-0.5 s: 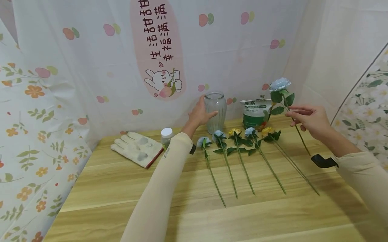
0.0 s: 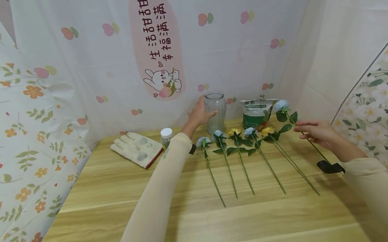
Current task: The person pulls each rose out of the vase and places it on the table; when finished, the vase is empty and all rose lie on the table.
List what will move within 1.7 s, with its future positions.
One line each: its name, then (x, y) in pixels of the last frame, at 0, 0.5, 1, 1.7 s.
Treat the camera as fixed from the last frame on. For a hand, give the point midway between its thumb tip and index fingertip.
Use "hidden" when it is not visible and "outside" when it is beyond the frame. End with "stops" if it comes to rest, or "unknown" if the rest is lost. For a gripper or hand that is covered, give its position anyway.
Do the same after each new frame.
light blue rose: (297, 128) (303, 142) (302, 144) (301, 148)
left hand: (213, 102) (213, 102) (210, 111) (209, 118)
right hand: (298, 126) (302, 139) unknown

